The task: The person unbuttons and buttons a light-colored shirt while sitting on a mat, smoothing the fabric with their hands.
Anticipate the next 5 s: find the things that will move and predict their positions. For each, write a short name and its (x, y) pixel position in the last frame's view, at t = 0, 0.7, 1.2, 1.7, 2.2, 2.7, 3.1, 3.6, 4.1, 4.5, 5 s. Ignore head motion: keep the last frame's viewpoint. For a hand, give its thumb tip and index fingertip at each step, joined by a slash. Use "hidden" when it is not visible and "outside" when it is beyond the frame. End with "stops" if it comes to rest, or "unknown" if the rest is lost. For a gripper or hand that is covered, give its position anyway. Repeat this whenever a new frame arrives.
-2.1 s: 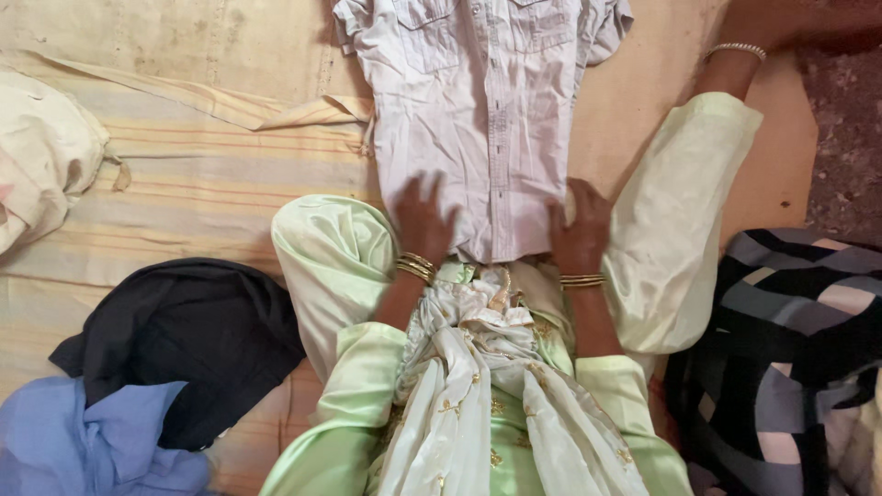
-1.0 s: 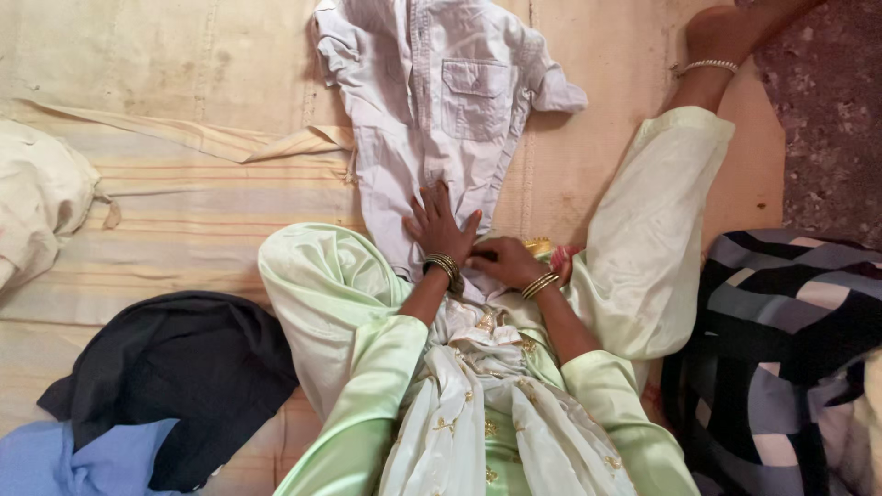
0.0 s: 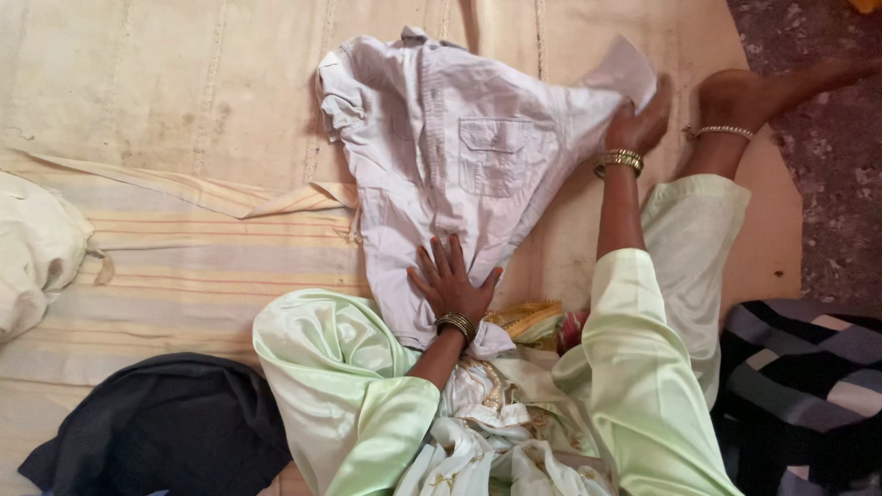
light lavender short-sleeved button-up shirt: (448, 179) (442, 173) (453, 173) (450, 191) (502, 226) (499, 240) (483, 286) (479, 275) (475, 230) (476, 188) (480, 194)
left hand: (498, 270)/(450, 235) (498, 266)/(447, 230) (493, 284)/(456, 233) (486, 285)/(478, 251) (572, 360)/(559, 337) (444, 308)/(443, 280) (333, 411)/(343, 402) (385, 205)/(343, 162) (380, 116)/(374, 112) (486, 213)/(455, 176) (494, 266)/(465, 232)
right hand: (621, 98)/(648, 73) (450, 169)/(472, 128) (479, 251)/(475, 218) (522, 239)/(536, 214) (558, 229)/(581, 207) (605, 237)/(611, 212) (606, 266)/(607, 259) (555, 198)/(579, 163) (579, 103)/(602, 114) (489, 173)/(506, 126) (478, 205)/(496, 157)

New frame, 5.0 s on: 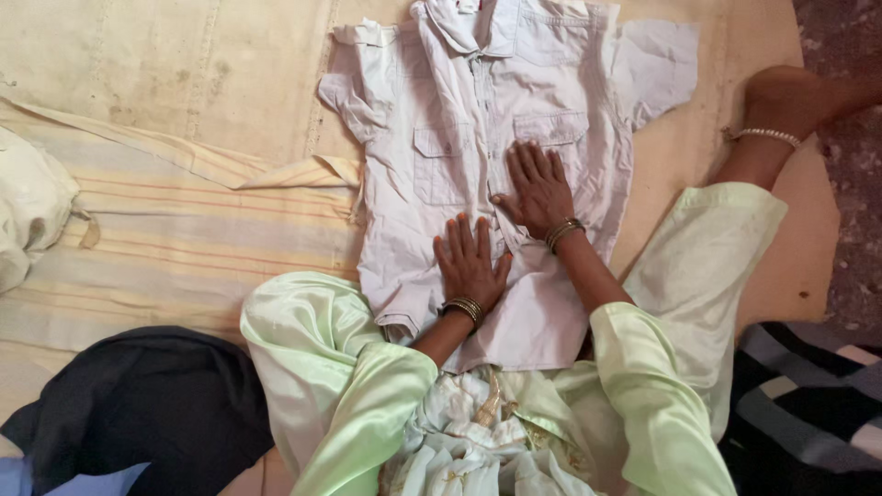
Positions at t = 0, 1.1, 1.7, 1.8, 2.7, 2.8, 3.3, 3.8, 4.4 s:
light lavender short-sleeved button-up shirt: (499, 179) (502, 183) (500, 180) (499, 180) (495, 194) (497, 192) (510, 191) (502, 192) (497, 208)
left hand: (507, 256)/(480, 218) (476, 268)/(475, 262) (423, 252)/(411, 230) (419, 250)/(418, 223) (429, 264)/(412, 232) (404, 255)/(395, 227) outside/(531, 485) outside outside
right hand: (497, 191)/(519, 142) (508, 253)/(517, 221) (479, 275)/(453, 242) (470, 281)/(454, 257) (508, 267)/(529, 241) (513, 264)/(539, 236) (523, 259)/(537, 236) (527, 260)/(536, 239) (524, 265)/(529, 250)

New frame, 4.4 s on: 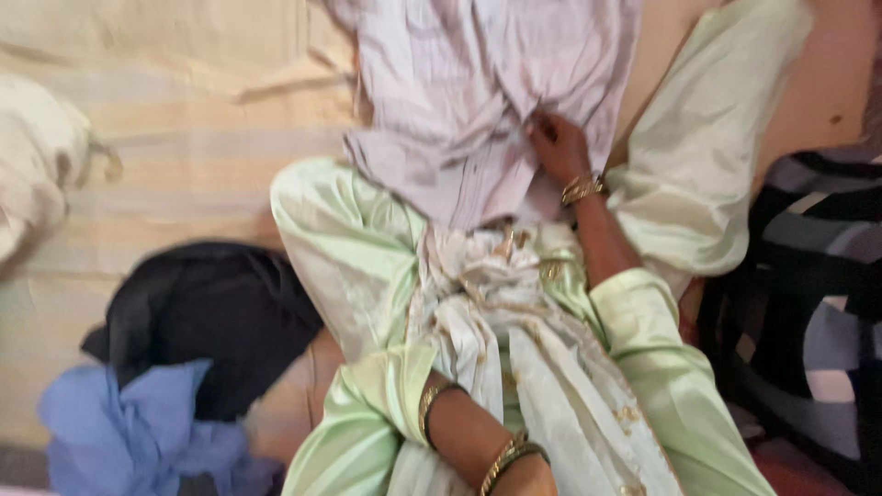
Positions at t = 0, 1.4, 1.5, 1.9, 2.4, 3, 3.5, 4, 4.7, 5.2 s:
light lavender short-sleeved button-up shirt: (496, 69) (477, 47) (478, 51) (472, 60) (468, 55) (461, 59) (457, 72) (463, 74) (465, 82) (465, 66)
left hand: (623, 462)/(635, 424) (479, 160)/(452, 120) (478, 162)/(456, 133) (466, 154)/(449, 126) (460, 163)/(458, 163) (459, 153)/(455, 149) (457, 132)/(442, 120) (460, 152)/(452, 124) (436, 190)/(433, 184) (441, 112)/(437, 112)
right hand: (530, 128)/(534, 114) (504, 97)/(508, 97) (489, 109)/(501, 122) (506, 119)/(516, 134) (501, 117)/(532, 130) (503, 75)/(500, 62) (478, 127)/(480, 124) (477, 125)/(483, 113) (489, 140)/(491, 138) (472, 89)/(478, 78)

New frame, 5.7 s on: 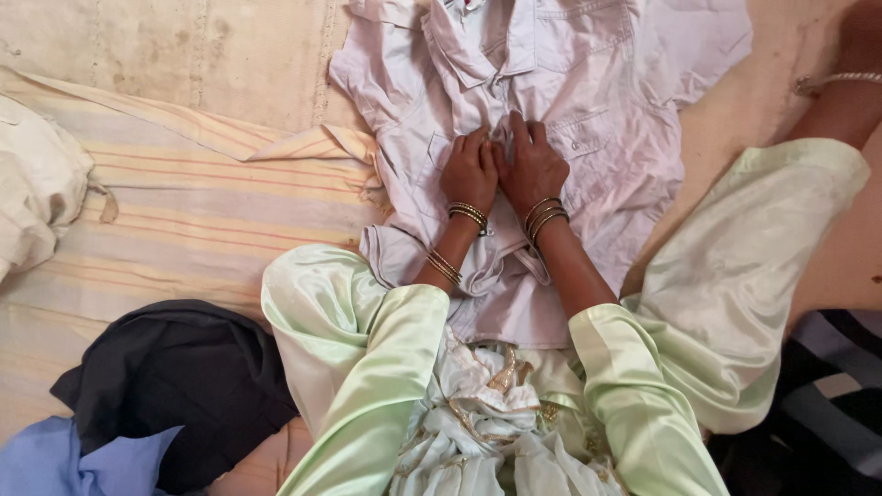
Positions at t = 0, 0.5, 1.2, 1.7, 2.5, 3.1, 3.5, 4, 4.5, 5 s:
light lavender short-sleeved button-up shirt: (513, 158) (493, 158) (492, 162) (496, 163) (496, 167) (490, 174) stops
left hand: (485, 144)/(485, 128) (493, 139)/(488, 139) (492, 147)/(492, 145) (497, 148)/(494, 145) (495, 164)/(487, 139) (503, 180)/(482, 143) (511, 192)/(490, 149) (508, 220)/(497, 178) (514, 227)/(506, 195) (507, 221)/(505, 199)
right hand: (498, 145)/(514, 117) (511, 138)/(514, 141) (502, 148)/(505, 146) (503, 153)/(506, 147) (502, 154)/(508, 128) (509, 141)/(540, 101) (514, 154)/(542, 113) (515, 177)/(539, 133) (517, 195)/(525, 157) (519, 192)/(531, 161)

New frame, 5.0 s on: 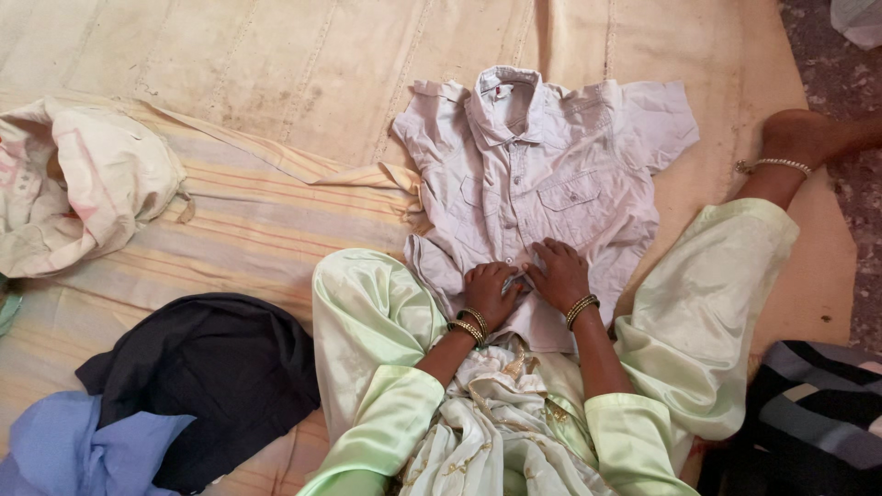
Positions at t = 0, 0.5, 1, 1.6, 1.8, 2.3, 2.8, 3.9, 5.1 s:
light lavender short-sleeved button-up shirt: (524, 207) (524, 207) (524, 207) (524, 207) (524, 207) (524, 207) (521, 215) (513, 185) (517, 202)
left hand: (518, 288)/(516, 270) (520, 286)/(517, 270) (518, 285)/(514, 272) (517, 285)/(514, 272) (517, 284)/(514, 271) (518, 284)/(515, 272) (457, 225)/(425, 208) (508, 264)/(480, 223) (514, 334)/(517, 327)
right hand: (527, 267)/(536, 246) (529, 264)/(538, 243) (528, 263)/(535, 244) (528, 263)/(536, 244) (529, 263)/(536, 244) (529, 262)/(537, 243) (588, 229)/(654, 212) (512, 258)/(543, 219) (543, 309)/(539, 292)

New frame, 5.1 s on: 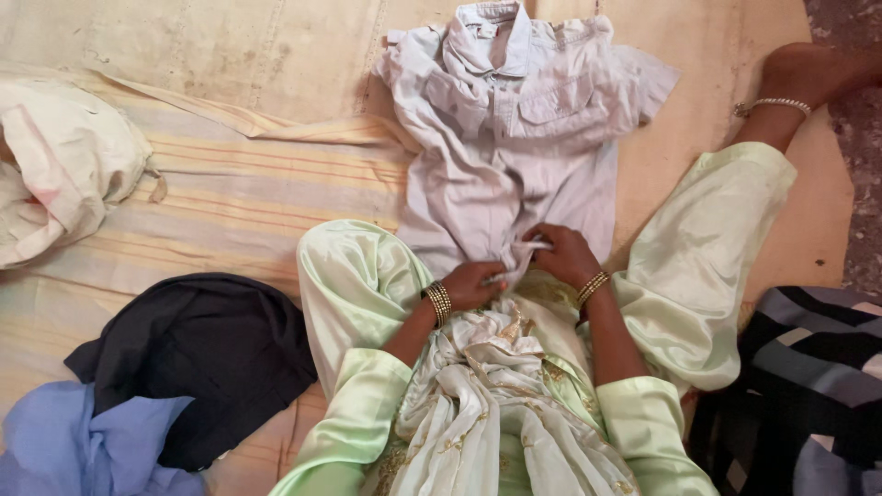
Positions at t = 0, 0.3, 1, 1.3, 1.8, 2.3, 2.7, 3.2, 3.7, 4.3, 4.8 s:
light lavender short-sleeved button-up shirt: (506, 145) (505, 162) (505, 169) (503, 158) (494, 151) (507, 108) (511, 117) (511, 117) (509, 127) (508, 151) (507, 153)
left hand: (505, 284)/(507, 277) (497, 268)/(492, 272) (477, 261)/(473, 253) (447, 154)/(437, 150) (428, 68)/(375, 57) (495, 161)/(474, 109) (475, 257)/(469, 198) (498, 273)/(490, 248) (526, 293)/(522, 283) (505, 222)/(495, 218) (493, 220)/(480, 172)
right hand: (534, 257)/(529, 241) (518, 281)/(515, 268) (608, 178)/(618, 170) (610, 136)/(638, 129) (611, 82)/(611, 79) (532, 147)/(553, 103) (519, 197)/(533, 154) (515, 173)/(525, 143) (522, 164)/(526, 150) (482, 179)/(495, 171) (500, 190)/(499, 185)

